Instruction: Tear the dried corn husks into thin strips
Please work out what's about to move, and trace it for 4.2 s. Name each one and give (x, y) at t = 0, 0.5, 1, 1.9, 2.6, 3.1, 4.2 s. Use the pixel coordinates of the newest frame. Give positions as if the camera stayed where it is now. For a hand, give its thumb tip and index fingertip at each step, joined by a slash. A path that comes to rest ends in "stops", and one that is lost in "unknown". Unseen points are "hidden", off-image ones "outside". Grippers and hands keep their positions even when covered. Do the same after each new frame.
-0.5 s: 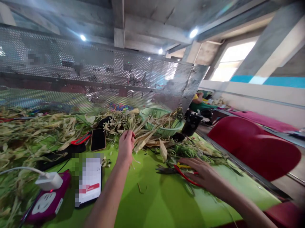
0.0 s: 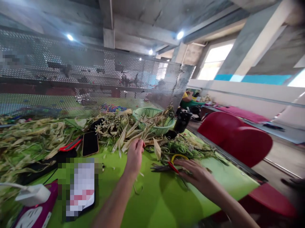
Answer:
bundle of dried corn husk strips: (139, 141) (118, 130) (124, 131) (135, 137) (127, 135) (127, 136) (147, 149)
left hand: (143, 139)/(144, 146) (119, 128)/(121, 134) (129, 131)/(131, 138) (138, 138)/(140, 145) (131, 135)/(132, 141) (131, 134)/(132, 141) (153, 143)/(153, 151)
right hand: (180, 171)/(173, 163) (182, 174)/(176, 168) (185, 174)/(179, 167) (175, 162)/(169, 158) (175, 163)/(170, 159) (178, 166)/(173, 161) (168, 157)/(169, 155)

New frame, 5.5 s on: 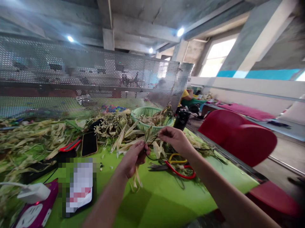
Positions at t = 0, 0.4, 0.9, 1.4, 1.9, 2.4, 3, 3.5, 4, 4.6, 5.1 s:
bundle of dried corn husk strips: (142, 149) (131, 146) (129, 146) (132, 149) (131, 156) (124, 142) (130, 150) (150, 151) (135, 151) (149, 150) (136, 154)
thin dark green tying strip: (153, 139) (156, 136) (138, 143) (143, 144) (146, 149) (136, 143) (139, 151) (150, 147) (139, 155) (147, 147) (148, 149)
left hand: (146, 141)/(147, 148) (137, 138)/(137, 143) (136, 137)/(136, 143) (140, 148)/(143, 153) (141, 157)/(141, 162) (131, 135)/(131, 141) (137, 144)/(137, 148) (148, 151)/(150, 155) (139, 144)/(139, 148) (146, 150)/(147, 152) (142, 147)/(142, 149)
right hand: (159, 135)/(160, 136) (164, 135)/(163, 133) (140, 144)/(140, 144) (147, 143)/(147, 144) (152, 140)/(153, 141) (142, 150)/(143, 152) (139, 157)/(145, 162) (152, 135)/(155, 141) (139, 158)/(146, 163) (152, 138)/(154, 143) (140, 157)/(146, 161)

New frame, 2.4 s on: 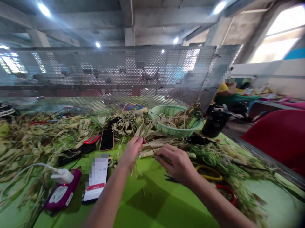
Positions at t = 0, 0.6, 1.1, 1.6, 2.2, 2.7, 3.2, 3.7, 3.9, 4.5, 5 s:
bundle of dried corn husk strips: (138, 143) (144, 153) (166, 159) (150, 155) (165, 157) (150, 159) (165, 173) (141, 149) (144, 148) (159, 149) (153, 161)
thin dark green tying strip: (150, 147) (153, 157) (167, 154) (153, 161) (164, 153) (164, 156) (164, 159) (153, 147) (154, 147) (161, 148) (162, 147)
left hand: (145, 137)/(146, 143) (152, 147)/(152, 152) (164, 158)/(166, 163) (154, 148)/(154, 152) (162, 158)/(163, 160) (158, 152)/(158, 154) (160, 167)/(164, 169) (150, 140)/(151, 143) (153, 142)/(153, 144) (160, 148)/(162, 148) (161, 150)/(160, 149)
right hand: (157, 156)/(158, 159) (152, 163)/(160, 171) (170, 140)/(174, 147) (153, 165)/(161, 172) (170, 144)/(172, 150) (154, 164)/(161, 170) (167, 144)/(168, 150) (158, 152)/(161, 157) (160, 151)/(157, 143) (163, 144)/(163, 147) (164, 144)/(166, 148)

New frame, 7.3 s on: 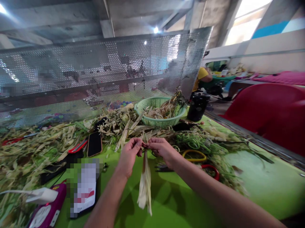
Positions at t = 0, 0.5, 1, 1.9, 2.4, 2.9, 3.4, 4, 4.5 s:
bundle of dried corn husk strips: (145, 174) (149, 169) (155, 172) (152, 167) (153, 165) (138, 163) (139, 163) (138, 159) (137, 159)
thin dark green tying strip: (144, 146) (143, 146) (144, 148) (144, 144) (144, 146) (141, 145) (143, 144) (143, 143) (141, 141)
left hand: (143, 140)/(143, 144) (143, 143)/(140, 142) (152, 150)/(148, 149) (145, 146)/(142, 144) (143, 148)/(143, 144) (138, 146)/(141, 143) (139, 145)/(142, 144) (140, 142)/(141, 142) (136, 142)/(136, 142)
right hand: (146, 144)/(150, 148) (146, 146)/(146, 145) (146, 148)/(145, 146) (149, 146)/(147, 146) (148, 147)/(143, 143) (144, 147)/(143, 145) (146, 146)/(143, 144) (147, 143)/(148, 142) (150, 138)/(154, 140)

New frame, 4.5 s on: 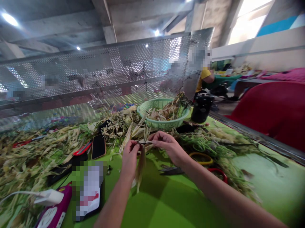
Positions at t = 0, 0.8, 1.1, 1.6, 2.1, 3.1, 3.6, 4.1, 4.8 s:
bundle of dried corn husk strips: (141, 161) (142, 166) (139, 165) (144, 174) (142, 173) (144, 172) (145, 172) (147, 175) (151, 174)
left hand: (139, 144)/(140, 145) (142, 143)/(142, 144) (140, 142)/(141, 143) (149, 151)/(150, 150) (147, 148)/(145, 147) (147, 147)/(146, 146) (148, 149)/(147, 147) (147, 150)/(145, 147) (146, 147)/(145, 147)
right hand: (153, 141)/(157, 143) (152, 140)/(155, 143) (151, 140)/(154, 143) (150, 142)/(153, 144) (152, 140)/(153, 140) (148, 148)/(147, 147) stops

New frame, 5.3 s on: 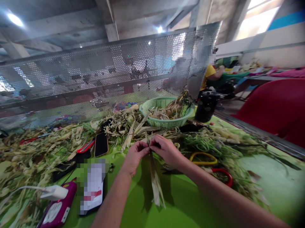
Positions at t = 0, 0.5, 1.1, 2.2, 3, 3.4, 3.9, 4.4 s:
bundle of dried corn husk strips: (154, 174) (153, 172) (154, 171) (151, 168) (152, 165) (149, 166) (143, 166) (144, 167)
thin dark green tying strip: (150, 148) (149, 147) (149, 146) (148, 146) (150, 144) (148, 144) (143, 145) (151, 146)
left hand: (151, 148)/(147, 147) (148, 148)/(148, 145) (149, 147)/(147, 144) (147, 145)/(146, 145) (147, 147)/(147, 148) (145, 143)/(144, 147) (140, 141)/(140, 144) (149, 145)/(149, 145)
right hand: (152, 146)/(152, 148) (151, 146)/(152, 147) (152, 148)/(152, 148) (153, 145)/(151, 143) (154, 141)/(153, 141) (153, 143)/(154, 148) (153, 146)/(149, 148) (151, 149)/(147, 146)

